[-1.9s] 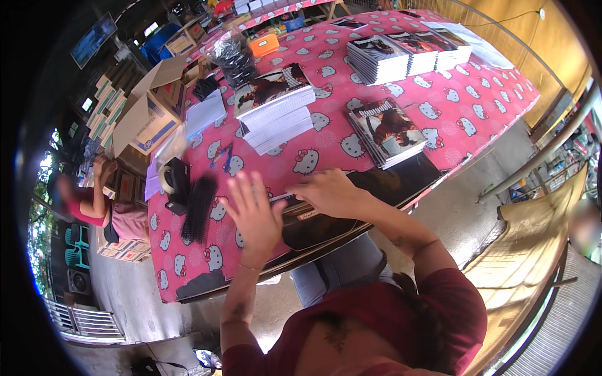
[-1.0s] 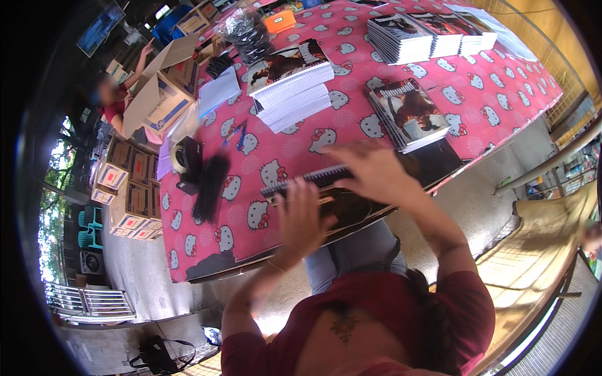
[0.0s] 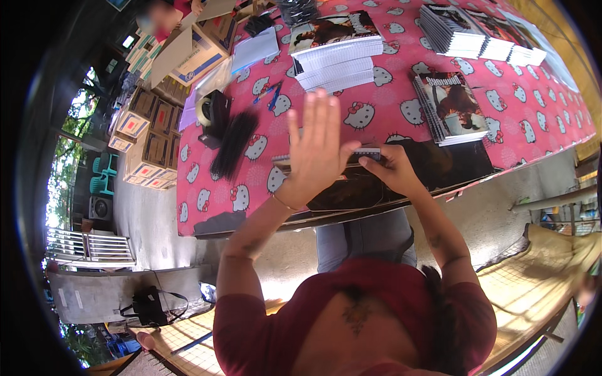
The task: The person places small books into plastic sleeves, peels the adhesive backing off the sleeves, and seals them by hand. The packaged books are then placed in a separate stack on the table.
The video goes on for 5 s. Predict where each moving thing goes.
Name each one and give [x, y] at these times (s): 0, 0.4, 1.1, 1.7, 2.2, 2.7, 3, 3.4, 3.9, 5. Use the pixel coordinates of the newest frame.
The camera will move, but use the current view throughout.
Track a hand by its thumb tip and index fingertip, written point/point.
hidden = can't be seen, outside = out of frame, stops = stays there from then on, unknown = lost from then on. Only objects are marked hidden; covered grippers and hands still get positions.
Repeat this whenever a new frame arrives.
spiral notebook with warrior cover: [344, 159] [319, 160] [318, 162] [387, 109] [445, 100] stops
spiral notebook with warrior cover: [333, 30] [333, 30] [333, 30] [333, 30] [333, 30] [324, 29] [356, 105] [348, 145] [354, 152] [304, 174]
thin black spiral coil: [315, 155] [316, 153] [320, 155] [388, 78] hidden hidden hidden hidden hidden hidden
left hand: [359, 152]/[337, 110] [374, 187]/[363, 146] [361, 155]/[358, 151] [293, 103]/[292, 83] [311, 52]/[309, 39] [318, 49]/[321, 44] [310, 66]/[316, 57] [307, 123]/[312, 114] [315, 140]/[324, 125] [251, 134]/[246, 134]
right hand: [362, 163]/[358, 152] [361, 163]/[357, 150] [380, 151]/[378, 147] [427, 121]/[422, 111] [445, 139]/[447, 114] [413, 132]/[412, 112] [397, 134]/[417, 97] [376, 156]/[378, 143] [381, 166]/[386, 148] [314, 174]/[308, 153]

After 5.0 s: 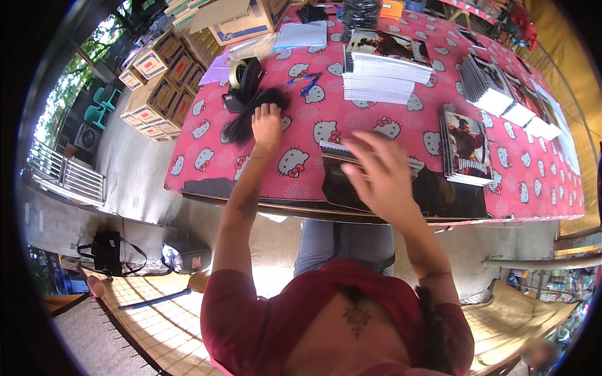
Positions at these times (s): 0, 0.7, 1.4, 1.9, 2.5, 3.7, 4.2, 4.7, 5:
spiral notebook with warrior cover: [362, 157] [395, 164] [396, 163] [366, 157] [365, 158] [376, 164] [373, 166] [354, 163] [364, 166]
thin black spiral coil: hidden [303, 131] [309, 136] [311, 139] [305, 143] [308, 147] [313, 148] [341, 155] [361, 160]
left hand: [279, 109]/[274, 108] [317, 159]/[316, 150] [327, 156]/[329, 144] [336, 155]/[332, 145] [351, 181]/[336, 144] [364, 217]/[372, 184] [379, 188]/[382, 146] [386, 203]/[390, 162] [391, 184]/[392, 148]
right hand: [349, 164]/[352, 143] [341, 155]/[342, 151] [343, 158]/[346, 150] [358, 156]/[359, 156] [367, 161]/[364, 149] [389, 172]/[389, 162] [383, 176]/[380, 163] [382, 178]/[382, 164] [388, 178]/[387, 164]

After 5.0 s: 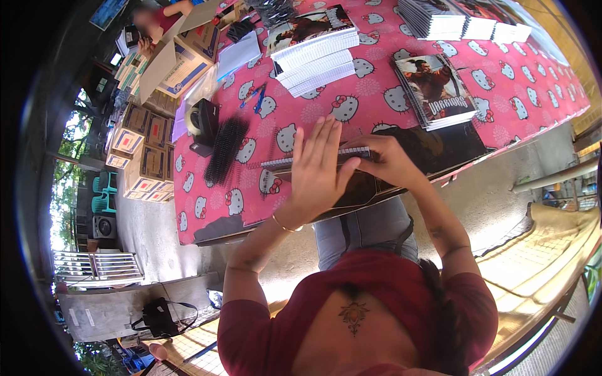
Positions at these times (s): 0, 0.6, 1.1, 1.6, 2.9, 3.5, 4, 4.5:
spiral notebook with warrior cover: [325, 160] [333, 158] [434, 60] [435, 85] stops
spiral notebook with warrior cover: [310, 27] [310, 27] [310, 27] [314, 25] [338, 156] [326, 158] [318, 160] [316, 161]
thin black spiral coil: [315, 157] [333, 154] [401, 62] hidden hidden hidden hidden hidden
left hand: [357, 166]/[341, 130] [331, 161]/[334, 151] [290, 82]/[287, 62] [310, 50]/[307, 39] [328, 168]/[316, 122] [334, 172]/[312, 143] [288, 171]/[283, 157] [297, 174]/[292, 170]
right hand: [356, 160]/[349, 146] [363, 157]/[364, 145] [461, 63]/[463, 48] [455, 74]/[463, 62] [348, 167]/[364, 115] [349, 164]/[363, 118] [348, 160]/[353, 130] [342, 163]/[343, 158]

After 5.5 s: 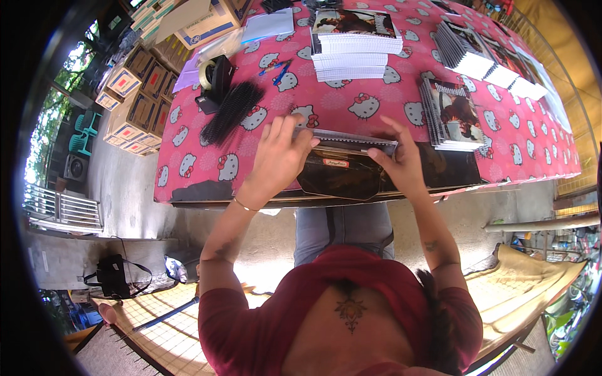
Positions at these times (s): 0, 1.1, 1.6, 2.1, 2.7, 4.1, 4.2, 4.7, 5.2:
spiral notebook with warrior cover: [346, 144] [352, 104] [351, 107] [357, 103] [352, 102] [337, 146] [342, 147] [337, 147] [355, 138]
left hand: [314, 143]/[306, 138] [326, 103]/[327, 96] [322, 100]/[316, 79] [326, 100]/[330, 74] [320, 104]/[321, 89] [320, 147]/[281, 113] [338, 156]/[325, 118] [302, 163]/[286, 136] [283, 106]/[279, 92]
right hand: [368, 152]/[378, 123] [371, 110]/[377, 100] [373, 112]/[379, 101] [371, 109]/[376, 101] [371, 115]/[374, 104] [365, 161]/[388, 129] [365, 160]/[386, 127] [362, 159]/[379, 130] [324, 144]/[322, 120]

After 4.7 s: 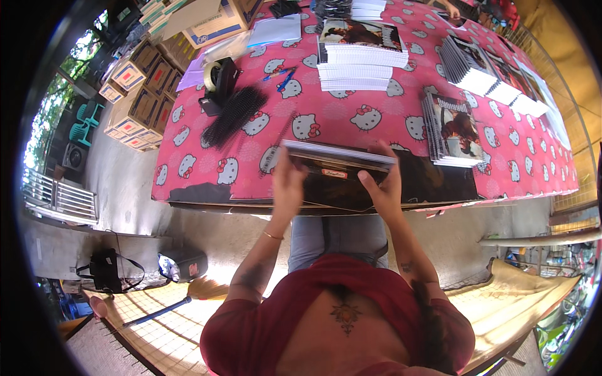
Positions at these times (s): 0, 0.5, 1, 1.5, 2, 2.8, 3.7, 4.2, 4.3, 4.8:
spiral notebook with warrior cover: [339, 157] [358, 150] [375, 148] [377, 149] [377, 148] [379, 148] [347, 149] [346, 144] [345, 143] [353, 150]
thin black spiral coil: hidden [279, 105] [278, 143] [280, 139] [283, 138] [283, 141] [271, 142] [264, 140] [268, 141] [293, 144]
left hand: [303, 171]/[289, 143] [288, 112]/[285, 98] [301, 147]/[299, 139] [307, 144]/[304, 137] [307, 151]/[305, 141] [306, 150]/[304, 138] [319, 148]/[316, 138] [328, 148]/[320, 128] [336, 157]/[323, 126] [350, 172]/[330, 133]
right hand: [363, 170]/[381, 142] [326, 154]/[326, 130] [320, 141]/[320, 137] [320, 144]/[323, 141] [321, 144]/[323, 142] [315, 145]/[316, 141] [345, 152]/[346, 139] [351, 147]/[350, 141] [351, 146]/[349, 140] [367, 152]/[361, 137]

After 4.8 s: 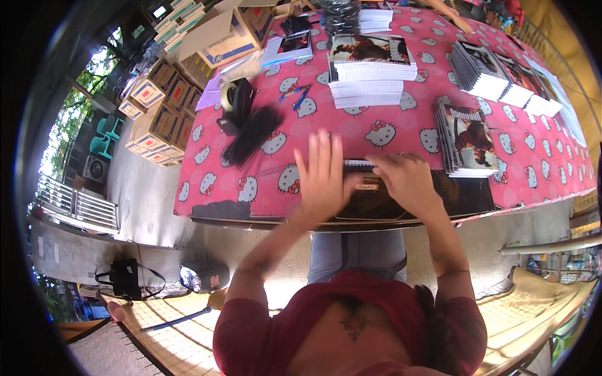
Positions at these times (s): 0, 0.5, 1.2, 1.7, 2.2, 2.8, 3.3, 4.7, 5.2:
spiral notebook with warrior cover: [363, 168] [365, 166] [375, 171] [372, 172] [369, 173] [353, 173] [350, 173] [466, 134] [474, 137]
spiral notebook with warrior cover: [371, 49] [371, 49] [371, 49] [371, 49] [371, 49] [371, 49] [371, 49] [364, 49] [413, 130]
thin black spiral coil: [306, 164] [318, 159] [350, 165] [335, 160] [347, 165] [352, 167] [351, 169] hidden hidden
left hand: [362, 189]/[341, 153] [374, 202]/[360, 163] [366, 176]/[361, 143] [381, 188]/[367, 146] [384, 186]/[367, 142] [384, 178]/[386, 160] [386, 176]/[385, 169] [357, 68]/[362, 58] [369, 104]/[383, 92]
right hand: [377, 170]/[371, 155] [374, 168]/[367, 152] [390, 178]/[392, 161] [380, 177]/[381, 167] [378, 181]/[374, 165] [380, 183]/[377, 168] [402, 174]/[398, 169] [447, 157]/[457, 136] [415, 161]/[433, 136]

